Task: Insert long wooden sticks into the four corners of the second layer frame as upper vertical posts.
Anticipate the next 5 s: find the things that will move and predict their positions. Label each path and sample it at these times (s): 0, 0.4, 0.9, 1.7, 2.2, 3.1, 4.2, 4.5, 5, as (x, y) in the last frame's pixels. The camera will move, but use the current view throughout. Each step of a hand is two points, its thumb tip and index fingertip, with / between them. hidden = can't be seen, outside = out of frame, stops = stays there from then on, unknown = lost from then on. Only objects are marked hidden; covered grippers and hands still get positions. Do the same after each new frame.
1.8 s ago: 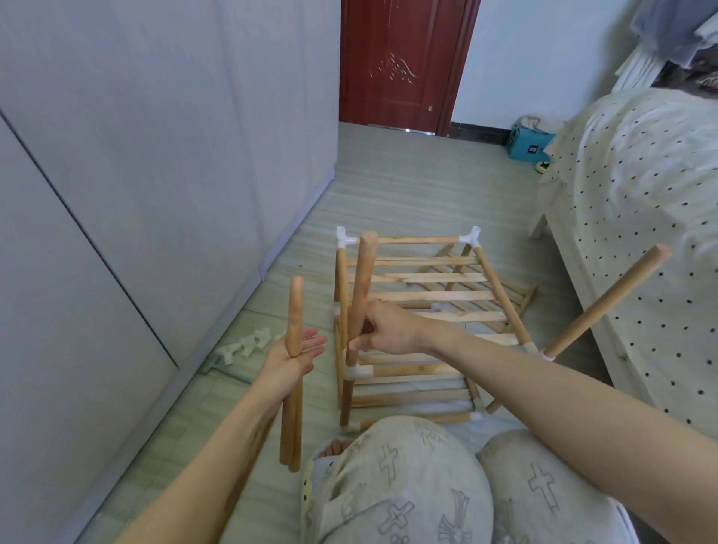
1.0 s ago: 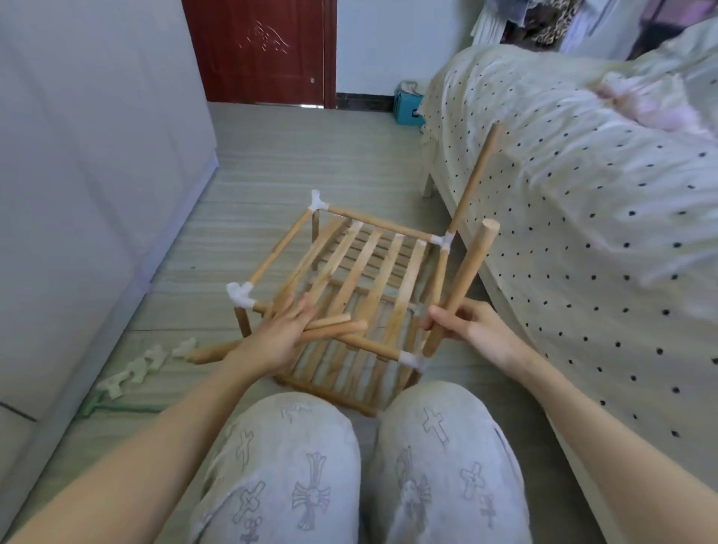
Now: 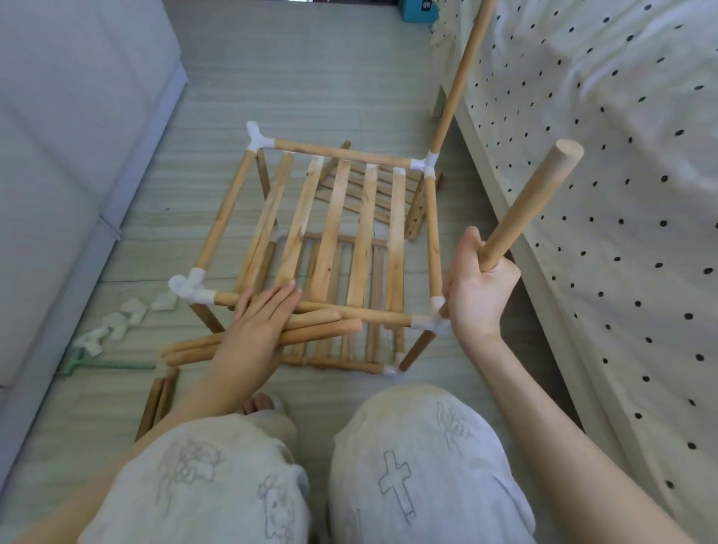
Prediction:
slatted wooden rack frame: (328, 247) (328, 247) (328, 247) (328, 247) (328, 247) (328, 247) (343, 235) (322, 239) (322, 230)
long wooden stick: (508, 230) (502, 229) (519, 199) (512, 205) (512, 205) (512, 205) (505, 79) (449, 65) (420, 47)
long wooden stick: (252, 334) (251, 340) (258, 344) (167, 273) (179, 203) (130, 242) (491, 251) (499, 242) (513, 223)
long wooden stick: (264, 342) (259, 348) (262, 340) (155, 217) (167, 353) (180, 366) (287, 319) (288, 341) (300, 342)
left hand: (274, 333)/(298, 284) (271, 340)/(294, 289) (292, 327)/(323, 290) (223, 205)/(231, 159) (186, 342)/(189, 303) (196, 364)/(221, 316) (303, 308)/(344, 279) (298, 329)/(344, 287) (308, 329)/(351, 285)
right hand: (464, 234)/(456, 284) (432, 245)/(466, 288) (471, 210)/(470, 240) (211, 315)/(227, 312) (184, 262)/(183, 266) (181, 300)/(195, 298) (452, 304)/(433, 299) (441, 272)/(434, 284) (457, 237)/(459, 274)

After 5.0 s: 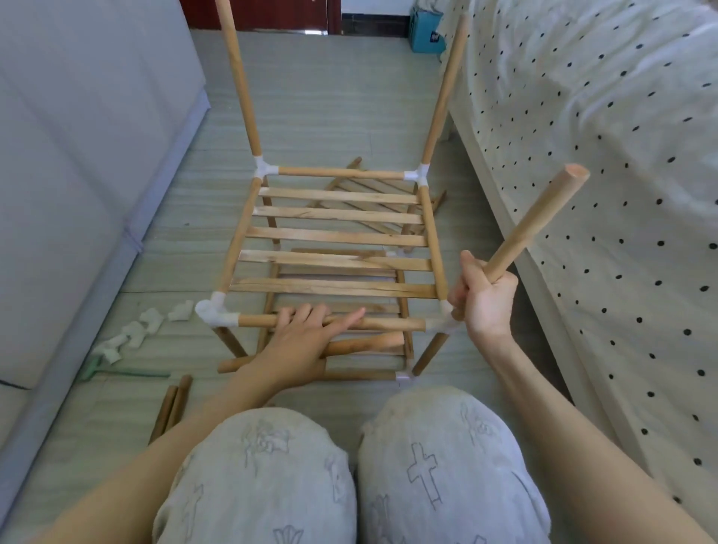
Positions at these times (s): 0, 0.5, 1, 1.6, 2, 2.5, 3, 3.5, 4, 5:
long wooden stick: (515, 241) (518, 231) (516, 221) (488, 209) stops
long wooden stick: (312, 352) (317, 341) (125, 248) (75, 217) (162, 201) (153, 222) (166, 230) (147, 210) (161, 212) (166, 187)
left hand: (320, 340)/(362, 299) (321, 339)/(354, 303) (164, 203)/(189, 201) (146, 200)/(131, 236) (222, 215)/(205, 248) (209, 235)/(191, 262) (202, 224)/(205, 262) (217, 234)/(193, 263) (222, 273)/(230, 273) (177, 370)/(174, 344)
right hand: (463, 254)/(465, 289) (458, 250)/(467, 284) (443, 295)/(458, 303) (328, 304)/(334, 268) (329, 302)/(333, 267) (328, 302)/(333, 267) (329, 305)/(333, 268) (325, 308)/(330, 267) (322, 305)/(328, 263) (298, 281)/(300, 260)

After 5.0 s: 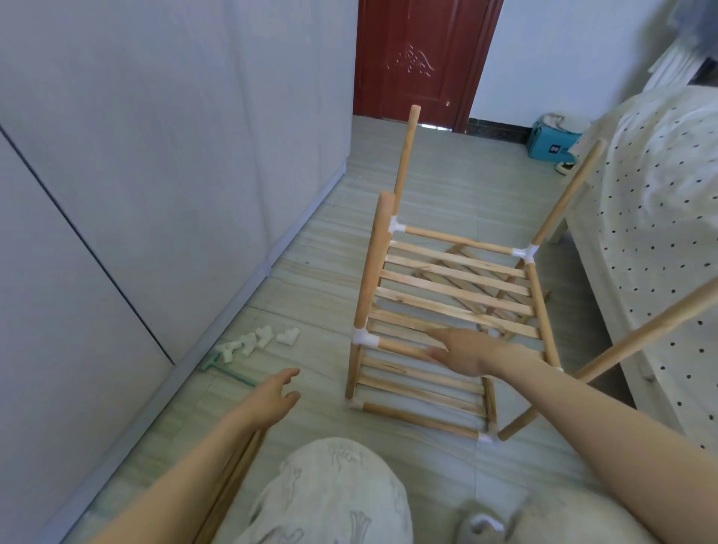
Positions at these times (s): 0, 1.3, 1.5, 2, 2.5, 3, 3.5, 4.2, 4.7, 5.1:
white plastic corner connector: (288, 337) (296, 363) (299, 366) (309, 328) (330, 203) (377, 163) (388, 164) (395, 161) (389, 188) (394, 187)
left hand: (299, 390)/(298, 365) (294, 369)/(292, 354) (298, 372)/(302, 344) (307, 329)/(297, 328) (337, 194)/(332, 185) (392, 162)/(407, 128) (393, 151)/(405, 135) (400, 141)/(404, 119) (393, 164)/(399, 149) (390, 163)/(397, 147)
right hand: (424, 345)/(423, 325) (379, 298)/(381, 281) (379, 297)/(382, 279) (380, 303)/(382, 283) (407, 220)/(389, 224) (393, 198)/(391, 186) (385, 187)/(396, 173) (389, 182)/(379, 178) (419, 186)/(397, 182) (405, 173)/(394, 179)

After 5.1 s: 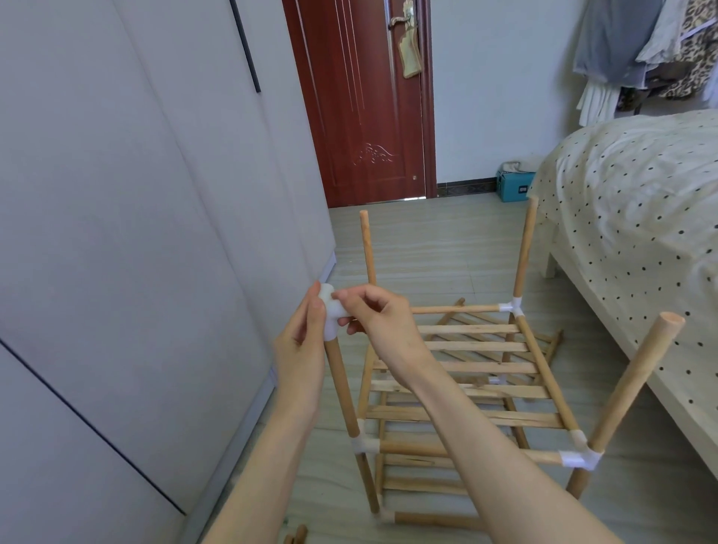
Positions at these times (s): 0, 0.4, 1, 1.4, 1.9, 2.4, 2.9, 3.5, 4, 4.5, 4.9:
white plastic corner connector: (332, 308) (329, 306) (323, 306) (323, 294) (322, 299) (333, 305) (353, 285) (337, 291) (330, 310) (338, 309) (330, 308)
left hand: (319, 293)/(324, 277) (334, 334)/(342, 320) (343, 346)/(347, 336) (339, 353)/(351, 342) (338, 357)/(346, 344) (345, 367)/(352, 361) (338, 367)/(347, 357) (345, 369)/(353, 357) (342, 370)/(350, 359) (342, 370)/(352, 357) (336, 366)/(349, 355)
right hand: (339, 293)/(332, 300) (341, 291)/(340, 290) (337, 288)/(331, 279) (338, 281)/(334, 272) (338, 285)/(334, 279) (346, 295)/(340, 297) (341, 288)/(342, 279) (340, 286)/(331, 278) (334, 308)/(320, 300) (333, 313)/(332, 300) (344, 323)/(346, 288)

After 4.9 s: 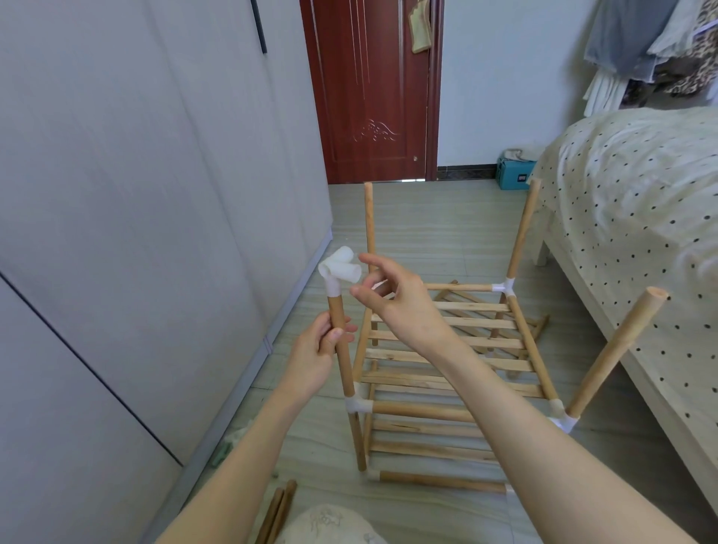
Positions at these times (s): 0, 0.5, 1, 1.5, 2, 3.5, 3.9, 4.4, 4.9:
long wooden stick: (342, 342) (343, 344) (340, 339) (342, 344) (354, 276) (317, 319) (348, 342) (326, 327) (340, 335)
white plastic corner connector: (338, 269) (339, 269) (335, 266) (336, 270) (409, 215) (421, 279) (405, 272) (404, 278) (390, 278)
left hand: (338, 327)/(351, 318) (342, 331)/(352, 314) (339, 326)/(349, 315) (345, 354)/(353, 343) (344, 296)/(355, 283) (331, 331)/(339, 315) (346, 325)/(341, 328) (339, 345)/(339, 322) (345, 362)/(353, 350)
right hand: (351, 284)/(353, 251) (335, 296)/(333, 285) (328, 290)/(327, 290) (322, 298)/(328, 301) (387, 208)/(374, 217) (407, 275)/(394, 296) (390, 269)/(376, 286) (383, 286)/(393, 295) (376, 284)/(376, 289)

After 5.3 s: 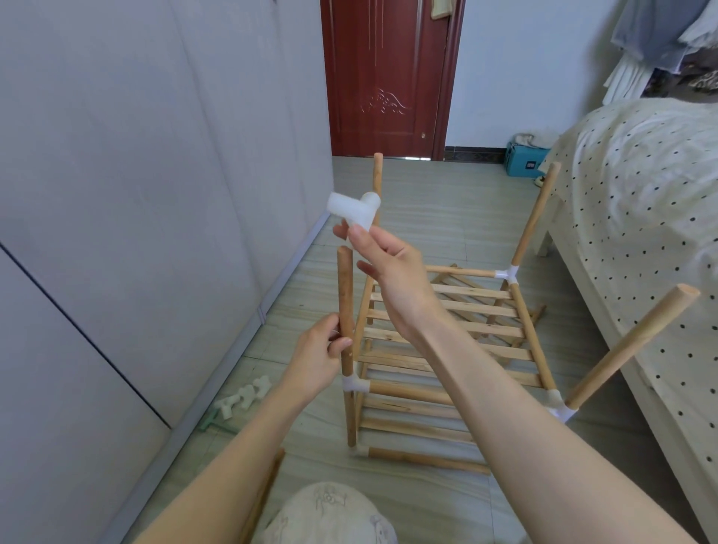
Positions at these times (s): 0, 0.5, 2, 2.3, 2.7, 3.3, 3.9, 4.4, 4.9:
slatted wooden rack frame: (444, 342) (444, 342) (444, 342) (444, 342) (444, 342) (444, 342) (444, 342) (444, 341) (409, 330)
long wooden stick: (629, 348) (629, 348) (629, 348) (629, 348) (629, 348) (629, 348) (629, 348) (628, 347) (531, 340)
long wooden stick: (347, 311) (346, 315) (345, 319) (345, 320) (346, 313) (346, 313) (344, 317) (342, 313) (298, 258)
white plastic corner connector: (357, 210) (341, 237) (348, 244) (349, 244) (383, 194) (349, 228) (348, 240) (347, 237) (293, 190)
left hand: (347, 336)/(355, 331) (345, 336)/(351, 332) (344, 337)/(354, 330) (346, 336)/(354, 331) (347, 337)/(356, 328) (346, 340)/(355, 332) (341, 339)/(356, 332) (351, 373)/(352, 358) (317, 343)/(309, 339)
right hand: (351, 230)/(338, 223) (330, 260)/(340, 279) (339, 249)/(336, 215) (332, 253)/(342, 221) (362, 203)/(369, 201) (347, 221)/(369, 244) (347, 239)/(352, 260) (412, 385)/(414, 359) (388, 380)/(379, 356)

